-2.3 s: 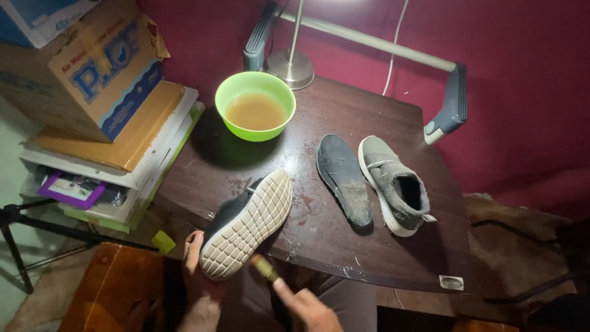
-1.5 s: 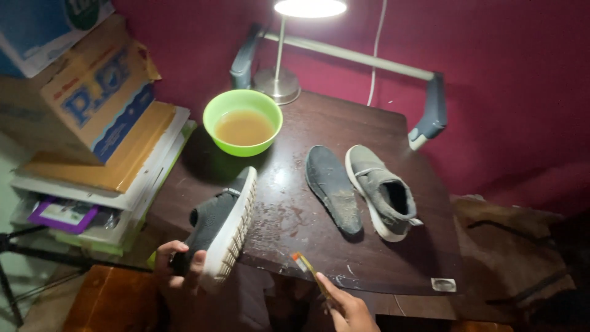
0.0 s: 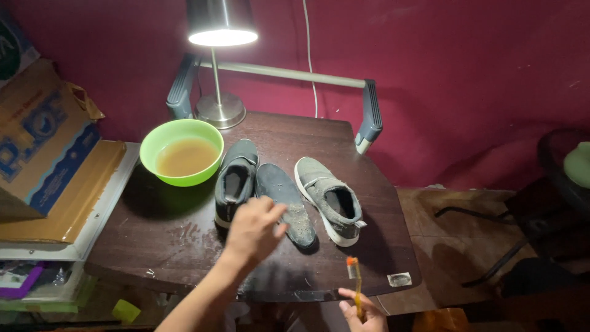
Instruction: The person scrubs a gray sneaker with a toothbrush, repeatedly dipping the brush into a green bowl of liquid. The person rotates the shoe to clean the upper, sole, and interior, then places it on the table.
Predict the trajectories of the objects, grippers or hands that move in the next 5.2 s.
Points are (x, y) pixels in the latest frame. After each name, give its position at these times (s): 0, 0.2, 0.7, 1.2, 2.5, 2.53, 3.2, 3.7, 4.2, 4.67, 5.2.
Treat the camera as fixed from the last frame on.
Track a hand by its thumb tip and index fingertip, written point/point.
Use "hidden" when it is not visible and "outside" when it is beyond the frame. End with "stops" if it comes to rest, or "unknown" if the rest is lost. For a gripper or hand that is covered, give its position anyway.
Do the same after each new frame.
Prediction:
dark gray sneaker with white sole: (236, 181) (236, 181) (236, 181) (236, 181) (254, 153) stops
light gray sneaker with strap: (328, 200) (328, 200) (318, 203) (145, 276) hidden hidden (232, 238) (233, 236) (234, 235) (233, 236) (243, 241)
dark gray insole: (286, 203) (286, 203) (286, 203) (273, 206) (286, 160) (287, 161) (287, 161) (287, 161) (287, 161) (296, 150) (327, 154)
yellow toothbrush with orange tip: (357, 287) (374, 285) (387, 281) (293, 207) (262, 158) (269, 156) (313, 139) (279, 110) (347, 113) (306, 136) (327, 185)
left hand: (286, 222)/(281, 214) (347, 241)/(334, 206) (328, 255)/(338, 258) outside unknown
right hand: (343, 304)/(340, 291) (356, 300)/(365, 295) (365, 297)/(371, 303) (273, 246)/(300, 236) (257, 185)/(261, 160) (264, 187)/(272, 171) (303, 169)/(314, 164) (278, 134)/(281, 129) (339, 133)/(341, 129) (294, 168)/(318, 151) (323, 206)/(328, 208)

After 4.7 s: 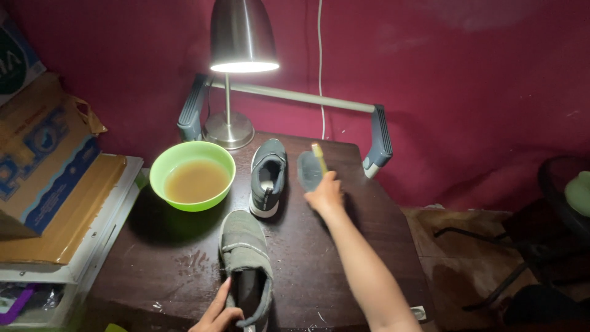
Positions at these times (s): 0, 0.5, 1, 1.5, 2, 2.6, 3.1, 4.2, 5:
light gray sneaker with strap: (246, 267) (258, 274) (265, 268) (234, 271) (239, 270) (243, 272) (241, 271) (238, 267) (236, 265)
dark gray insole: (312, 177) (341, 181) stops
yellow toothbrush with orange tip: (321, 162) (344, 215) (324, 277) (283, 209) (256, 257) (290, 233) (287, 228) (272, 253) (252, 254)
left hand: outside/(242, 327) outside/(238, 310) (256, 321)/(243, 299) (219, 319)/(215, 303) (212, 329)/(217, 309) outside/(216, 318) (210, 329)/(216, 313) (209, 300)/(209, 299) (233, 280)/(216, 287)
right hand: (308, 194)/(331, 177) (340, 237)/(344, 239) (333, 286)/(322, 282) (301, 237)/(294, 205) (290, 308)/(266, 267) (319, 275)/(299, 245) (316, 266)/(295, 239) (307, 280)/(283, 261) (285, 305)/(261, 263)

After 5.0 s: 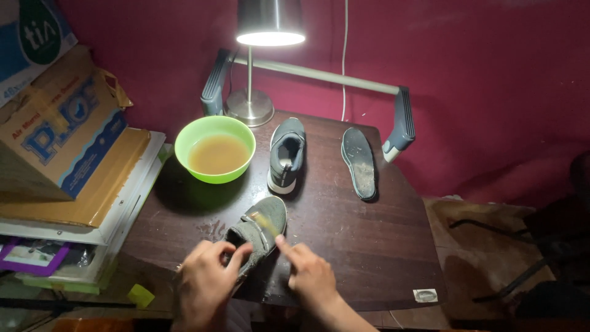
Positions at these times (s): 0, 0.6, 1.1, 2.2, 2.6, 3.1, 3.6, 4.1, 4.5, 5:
yellow toothbrush with orange tip: (269, 229) (284, 219) (275, 236) (272, 231) (275, 222) (274, 239) (289, 242) (303, 241) (295, 250) (297, 219)
left hand: (251, 250)/(235, 256) (263, 254)/(251, 270) (265, 254)/(253, 270) (262, 252)/(252, 264) (262, 254)/(251, 265) (260, 250)/(249, 259) (258, 246)/(249, 260) (255, 241)/(246, 255) stops
right hand: (299, 278)/(277, 238) (311, 255)/(293, 227) (313, 270)/(285, 242) (306, 265)/(283, 233) (308, 258)/(283, 227) (314, 283)/(286, 248) (314, 276)/(299, 250) (329, 284)/(313, 251) (323, 295)/(305, 262) (326, 261)/(306, 230)

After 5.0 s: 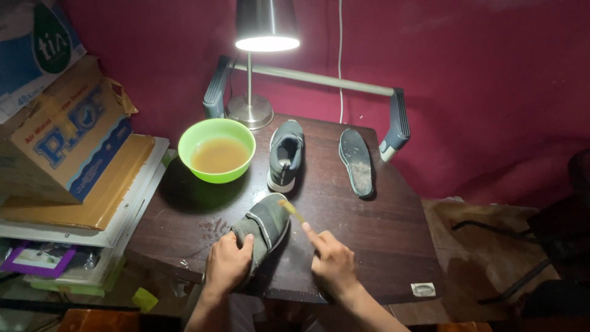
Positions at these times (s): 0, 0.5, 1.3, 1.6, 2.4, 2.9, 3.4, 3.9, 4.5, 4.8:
light gray sneaker with strap: (254, 233) (256, 234) (249, 238) (260, 237) (245, 243) (258, 244) (259, 242) (263, 242) stops
yellow toothbrush with orange tip: (296, 214) (278, 221) (278, 213) (291, 207) (277, 222) (263, 234) (251, 250) (255, 245) (278, 210) (302, 204)
left hand: (251, 235)/(243, 249) (251, 240)/(244, 253) (242, 236)/(216, 212) (240, 260)/(247, 236) (244, 294)/(256, 287) (265, 293)/(273, 290) (266, 298)/(272, 294) (270, 294)/(273, 293) (271, 286)/(273, 286) (266, 285)/(269, 289)
right hand: (325, 254)/(305, 223) (313, 249)/(286, 226) (314, 260)/(289, 224) (319, 253)/(300, 218) (318, 259)/(287, 230) (299, 248)/(263, 233) (287, 265)/(259, 255) (291, 251)/(242, 244) (312, 224)/(285, 216) (330, 240)/(311, 212)

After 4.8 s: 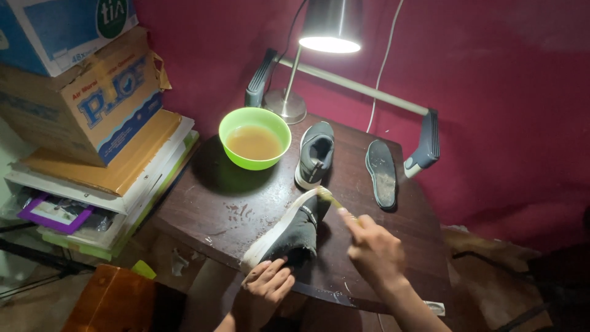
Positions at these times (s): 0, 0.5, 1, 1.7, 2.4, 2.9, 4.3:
light gray sneaker with strap: (289, 232) (288, 231) (279, 218) (274, 224) (274, 224) (283, 214) (274, 228)
yellow toothbrush with orange tip: (334, 203) (321, 210) (359, 234) (363, 257) (392, 261) (334, 245) (297, 223)
left hand: (290, 275)/(291, 279) (288, 272)/(290, 278) (263, 245)/(274, 236) (356, 227)/(358, 223) (351, 212)/(334, 218) (290, 240)/(263, 236) (283, 252)/(270, 265)
right hand: (357, 242)/(341, 213) (351, 249)/(331, 219) (371, 257)/(365, 236) (372, 284)/(369, 263) (398, 285)/(397, 264) (339, 280)/(339, 253) (328, 264)/(306, 231)

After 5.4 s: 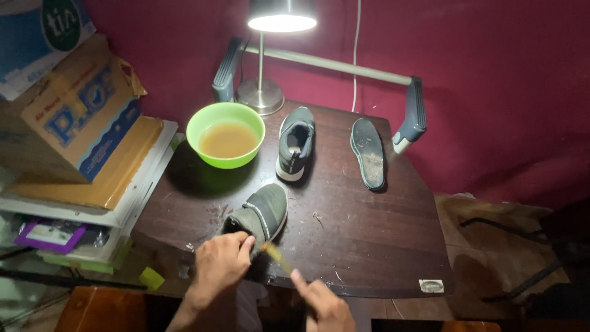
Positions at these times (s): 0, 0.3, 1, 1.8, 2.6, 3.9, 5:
light gray sneaker with strap: (253, 223) (250, 221) (265, 232) (245, 249) (254, 242) (264, 230) (261, 244)
yellow toothbrush with orange tip: (280, 260) (270, 273) (298, 213) (272, 234) (270, 237) (287, 232) (284, 205)
left hand: (253, 239)/(247, 249) (248, 233)/(245, 243) (253, 252)/(239, 253) (261, 260)/(219, 219) (266, 250)/(230, 213) (241, 250)/(246, 220) (268, 248)/(272, 256)
right hand: (312, 307)/(293, 267) (298, 318)/(284, 284) (323, 255)/(306, 227) (312, 286)/(289, 245) (292, 285)/(286, 244) (321, 255)/(304, 240) (320, 229)/(288, 208)

